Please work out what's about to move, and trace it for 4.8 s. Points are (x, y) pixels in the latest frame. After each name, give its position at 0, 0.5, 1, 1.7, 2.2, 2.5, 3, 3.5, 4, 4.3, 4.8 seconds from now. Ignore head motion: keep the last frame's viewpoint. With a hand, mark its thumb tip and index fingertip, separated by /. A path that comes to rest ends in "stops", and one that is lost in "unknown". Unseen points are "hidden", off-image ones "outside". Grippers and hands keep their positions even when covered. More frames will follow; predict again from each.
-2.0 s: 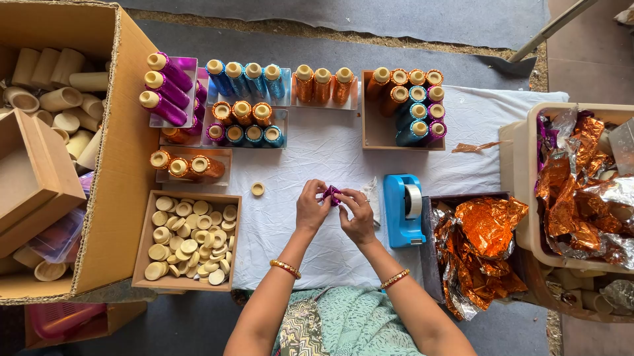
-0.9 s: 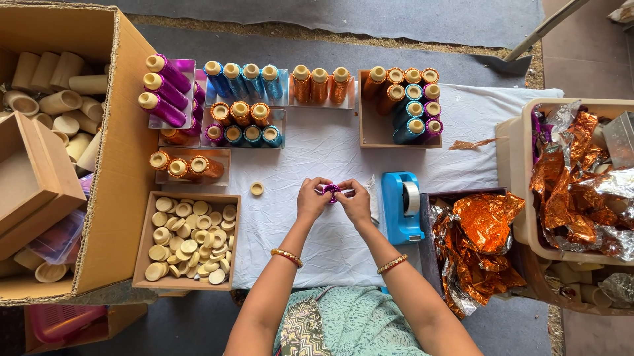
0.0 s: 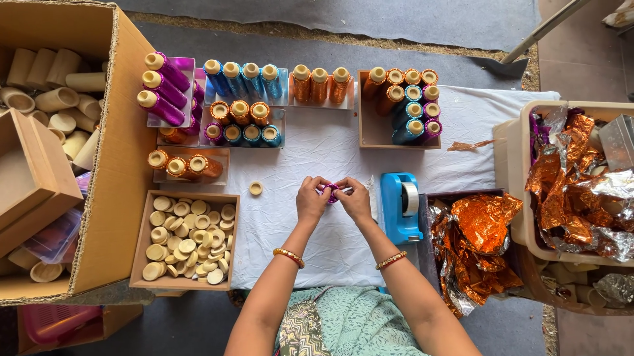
purple foil-wrapped tube: (331, 192) (331, 189) (328, 189) (318, 169) (320, 152) stops
round wooden cap: (256, 188) (256, 188) (256, 188) (256, 188) (256, 188) (256, 188) (291, 209) (298, 203) (305, 196) hidden hidden
small white cloth rag: (373, 195) (373, 195) (373, 195) (373, 195) (373, 195) (371, 195) (368, 196) (325, 198) (331, 203) (306, 198) (303, 207)
left hand: (329, 187)/(329, 185) (330, 194)/(332, 179) (300, 198)/(290, 186) (293, 205)/(286, 194) (291, 210)/(284, 197) (280, 196)/(278, 181) (296, 214)/(294, 199) (324, 204)/(330, 201) (313, 202)/(308, 186) (305, 208)/(301, 188) (302, 204)/(305, 193)
right hand: (335, 190)/(336, 186) (335, 191)/(336, 185) (336, 185)/(334, 177) (316, 182)/(318, 153) (323, 161)/(320, 138) (352, 190)/(355, 170) (370, 213)/(365, 203) (330, 214)/(324, 197) (344, 213)/(336, 198) (324, 207)/(310, 195) (309, 209)/(298, 202)

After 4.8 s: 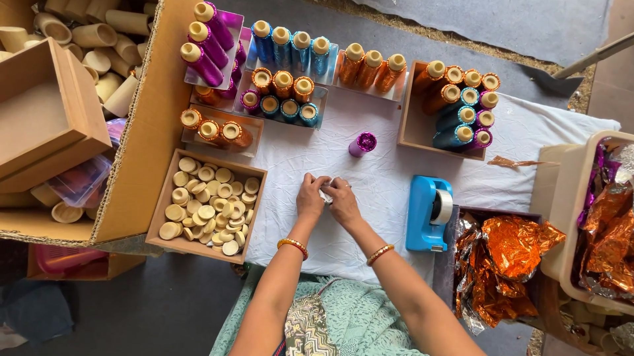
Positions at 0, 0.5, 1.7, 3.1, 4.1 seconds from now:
small white cloth rag: (326, 194) (324, 189) (327, 188) (340, 182) (336, 178)
left hand: (324, 190)/(329, 180) (322, 193)/(327, 181) (328, 195)/(323, 186) (333, 182)/(332, 174) (328, 177)/(327, 172)
right hand: (330, 197)/(321, 188) (331, 192)/(327, 189) (333, 192)/(331, 183) (344, 182)/(342, 169) (340, 180)/(339, 167)

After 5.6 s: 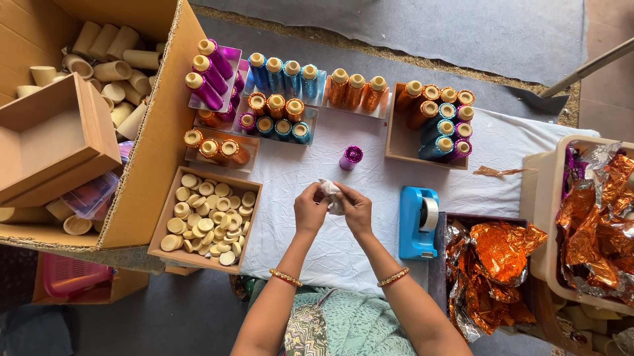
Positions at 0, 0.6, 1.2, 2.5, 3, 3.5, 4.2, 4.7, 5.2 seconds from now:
small white cloth rag: (332, 195) (328, 194) (336, 190) (323, 200) (335, 212) (331, 206) (336, 202) (328, 207) (333, 220)
left hand: (330, 197)/(328, 191) (328, 195)/(325, 191) (336, 197)/(334, 195) (320, 190)/(326, 204) (329, 201)/(332, 188) (326, 195)/(338, 206) (335, 207)/(333, 191) (327, 196)/(337, 201) (334, 206)/(335, 192)
right hand: (336, 194)/(335, 183) (333, 194)/(333, 182) (344, 188)/(342, 181) (330, 210)/(324, 202) (339, 198)/(343, 193) (335, 214)/(330, 205) (339, 205)/(338, 197) (335, 217)/(329, 208) (340, 213)/(336, 202)

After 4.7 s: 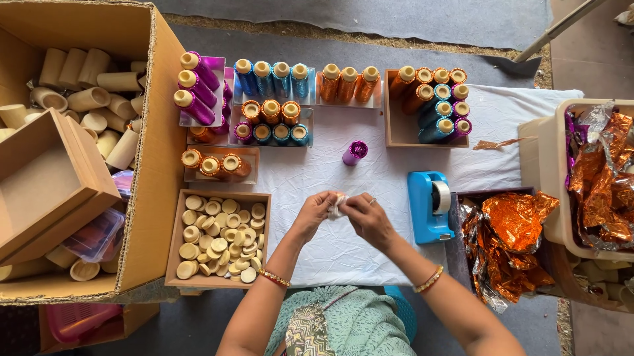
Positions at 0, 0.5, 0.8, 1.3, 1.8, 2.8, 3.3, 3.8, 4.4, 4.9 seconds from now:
small white cloth rag: (338, 206) (343, 216) (342, 210) (340, 196) (340, 210) (328, 201) (330, 203) (330, 198) (327, 196) (342, 196)
left hand: (333, 194)/(344, 197) (343, 203)/(342, 188) (337, 195)/(342, 191) (331, 189)/(340, 192) (338, 200)/(334, 185) (330, 213)/(324, 196) stops
right hand: (346, 214)/(340, 206) (349, 208)/(343, 198) (346, 211)/(342, 202) (347, 204)/(341, 193) (343, 200)/(336, 194) (336, 202)/(333, 191) (335, 209)/(328, 197) (336, 207)/(330, 196) (331, 204)/(324, 192) (345, 200)/(341, 190)

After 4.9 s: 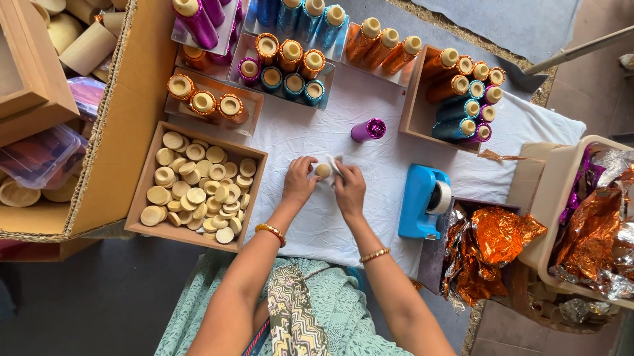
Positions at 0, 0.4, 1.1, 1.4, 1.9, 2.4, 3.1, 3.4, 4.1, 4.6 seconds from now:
small white cloth rag: (335, 168) (321, 179) (332, 181) (344, 179) (329, 169) (333, 193) (328, 183) (320, 198) (324, 174) (325, 172)
left hand: (319, 179)/(316, 163) (315, 177)/(317, 167) (320, 175)/(323, 167) (319, 174)/(319, 164) (324, 176)/(315, 154) (324, 183)/(335, 173) (320, 177)/(324, 165) (320, 181)/(336, 165) (315, 173)/(324, 164) (317, 177)/(323, 165)
right hand: (337, 173)/(336, 162) (326, 193)/(320, 179) (332, 180)/(333, 169) (347, 183)/(348, 172) (336, 175)/(328, 165) (338, 199)/(335, 187) (330, 184)/(331, 175) (323, 206)/(321, 195) (329, 186)/(323, 176) (330, 180)/(324, 171)

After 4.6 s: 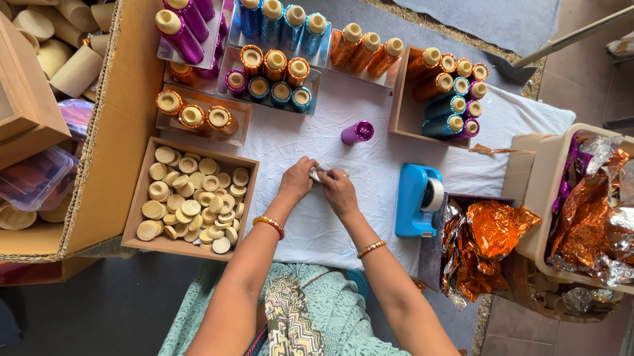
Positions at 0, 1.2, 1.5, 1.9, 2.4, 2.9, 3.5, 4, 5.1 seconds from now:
purple foil-wrapped tube: (358, 133) (358, 133) (358, 133) (358, 133) (358, 133) (358, 133) (358, 133) (355, 128) (430, 85)
round wooden cap: hidden (352, 155) (367, 126) (363, 127) (363, 127) (362, 126) (362, 126) (362, 126) (437, 84)
small white cloth rag: (318, 174) (361, 185) stops
left hand: (312, 179)/(316, 167) (327, 171)/(331, 172) (314, 172)/(317, 170) (315, 173)/(317, 171) (315, 174)/(317, 171) (316, 173)/(316, 171) (315, 174)/(316, 170) (316, 174)/(316, 170) (311, 169)/(313, 169)
right hand: (324, 182)/(318, 173) (349, 165)/(357, 150) (363, 133)/(368, 116) (360, 134)/(361, 119) (361, 128)/(363, 120) (360, 125)/(360, 122) (363, 127)/(360, 125) (362, 126)/(360, 126) (421, 96)/(445, 62)

